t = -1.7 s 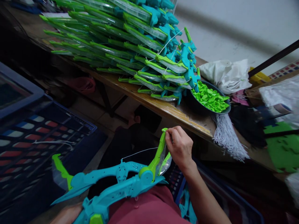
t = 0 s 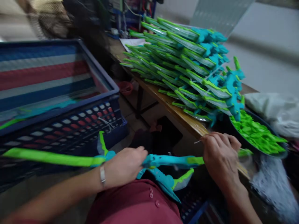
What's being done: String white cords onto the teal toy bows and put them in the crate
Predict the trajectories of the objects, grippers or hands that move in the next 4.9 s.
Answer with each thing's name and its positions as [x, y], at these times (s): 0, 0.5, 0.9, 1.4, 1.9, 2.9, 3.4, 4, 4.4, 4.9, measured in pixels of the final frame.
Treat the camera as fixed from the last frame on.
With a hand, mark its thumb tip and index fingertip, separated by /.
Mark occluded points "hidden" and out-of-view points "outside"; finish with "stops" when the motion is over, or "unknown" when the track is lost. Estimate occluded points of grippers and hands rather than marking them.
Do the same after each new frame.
teal toy bow with green tips: [138, 162] [162, 170] [155, 181] [153, 198] [144, 182] [157, 146] [128, 145] [155, 165] [154, 164] [155, 163]
white cord: [198, 141] [166, 162] [151, 162] [131, 162] [131, 153] [174, 137] [120, 139] [111, 156] stops
left hand: [142, 164]/[145, 164] [162, 164]/[160, 164] [150, 180]/[150, 175] [147, 191]/[145, 191] [125, 180]/[129, 176] [124, 132]/[127, 129] [94, 138]/[116, 147] [94, 142]/[111, 157] stops
right hand: [203, 141]/[200, 143] [144, 132]/[148, 136] [142, 150]/[144, 151] [131, 166]/[134, 163] [133, 152]/[135, 154] [142, 120]/[140, 124] [128, 137]/[123, 141] [120, 154]/[113, 154] [120, 153]/[114, 154] [121, 151]/[114, 153]

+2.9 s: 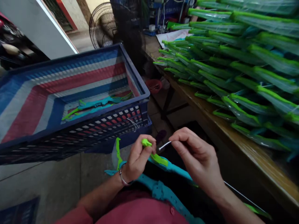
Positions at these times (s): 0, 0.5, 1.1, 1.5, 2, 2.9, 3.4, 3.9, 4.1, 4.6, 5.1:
teal toy bow with green tips: [191, 177] [155, 167] [188, 214] [188, 211] [189, 209] [183, 201] [189, 195] [176, 183] [177, 189] [184, 188] [188, 187]
white cord: [227, 184] [147, 158] [137, 174] [137, 173] [138, 172] [136, 173] [197, 189] [170, 161] [172, 165] [195, 170] [199, 174]
left hand: [151, 146]/[155, 141] [123, 152]/[141, 162] [122, 156]/[135, 172] [123, 155]/[135, 171] [123, 154]/[137, 171] [124, 152]/[136, 169] [135, 145]/[151, 149] [143, 144]/[150, 142] [147, 147]/[149, 152] [147, 147]/[148, 151] [149, 148]/[149, 152]
right hand: [175, 140]/[171, 143] [156, 157]/[150, 161] [146, 174]/[139, 174] [146, 172]/[139, 173] [147, 171]/[140, 173] [142, 174]/[135, 174] [147, 158]/[144, 153] [175, 163]/[171, 166] [181, 156]/[178, 162] [151, 155]/[152, 155] [155, 157]/[149, 154]

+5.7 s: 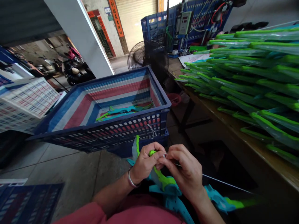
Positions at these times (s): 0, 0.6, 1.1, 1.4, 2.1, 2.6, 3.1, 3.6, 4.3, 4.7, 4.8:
teal toy bow with green tips: [196, 190] [198, 189] [197, 188] [194, 191] [188, 190] [180, 187] [204, 186] [203, 187] [205, 187] [206, 189] [206, 189]
white cord: [208, 177] [210, 178] [208, 175] [207, 175] [200, 170] [204, 171] [206, 168] [203, 164] stops
left hand: [164, 151]/[164, 157] [164, 158]/[164, 162] [164, 153]/[162, 159] [165, 152]/[163, 157] [163, 148]/[161, 154] [167, 150]/[163, 153] [165, 149]/[162, 153] [163, 144]/[160, 150] stops
right hand: [163, 159]/[167, 160] [160, 162]/[170, 164] [169, 158]/[168, 162] [170, 158]/[167, 162] [164, 156]/[161, 156] [168, 153]/[167, 156] [167, 151]/[167, 157] [165, 153]/[162, 151] [168, 152]/[167, 155] [163, 153]/[162, 148] [165, 152]/[161, 149]

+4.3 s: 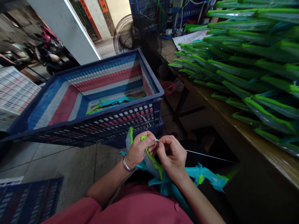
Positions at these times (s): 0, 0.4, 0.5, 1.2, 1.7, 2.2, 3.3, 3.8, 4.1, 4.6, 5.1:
teal toy bow with green tips: [196, 175] [197, 176] [197, 177] [210, 188] [231, 223] outside outside outside hidden hidden outside
teal toy bow with green tips: [167, 189] [167, 189] [167, 189] [167, 189] [167, 189] [167, 189] hidden hidden hidden [154, 168] [156, 172]
white cord: [195, 152] [195, 154] [196, 155] [208, 164] [243, 197] [264, 217] outside hidden hidden hidden hidden
left hand: [155, 136]/[152, 144] [156, 137]/[152, 144] [156, 137]/[152, 144] [169, 139]/[163, 146] [195, 148]/[185, 152] [201, 152]/[190, 155] [223, 152]/[204, 149] [280, 97]/[242, 107] unknown
right hand: [161, 143]/[159, 146] [155, 145]/[154, 140] [157, 144]/[153, 141] [173, 149]/[173, 152] [192, 157]/[189, 156] [204, 166]/[196, 166] unknown

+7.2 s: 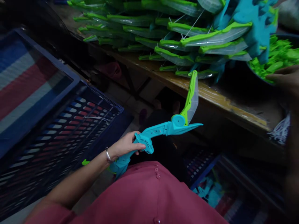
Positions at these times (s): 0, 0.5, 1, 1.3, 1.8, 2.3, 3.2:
teal toy bow with green tips: [143, 142] [144, 138] [150, 129] [151, 129] [148, 132] [139, 135] [127, 148]
small green plastic cap: hidden outside [157, 136] [154, 132] [151, 133] [139, 137] hidden
left hand: [147, 146]/[144, 141] [144, 140]/[144, 136] [151, 132]/[151, 127] [153, 133]/[152, 128] [150, 133]/[147, 130] [142, 138]/[139, 135] [133, 139]/[142, 146]
right hand: [264, 78]/[270, 77] outside [157, 140]/[158, 139] [155, 136]/[153, 136] [152, 137]/[161, 125] [138, 139]/[143, 136] [270, 70]/[270, 80]

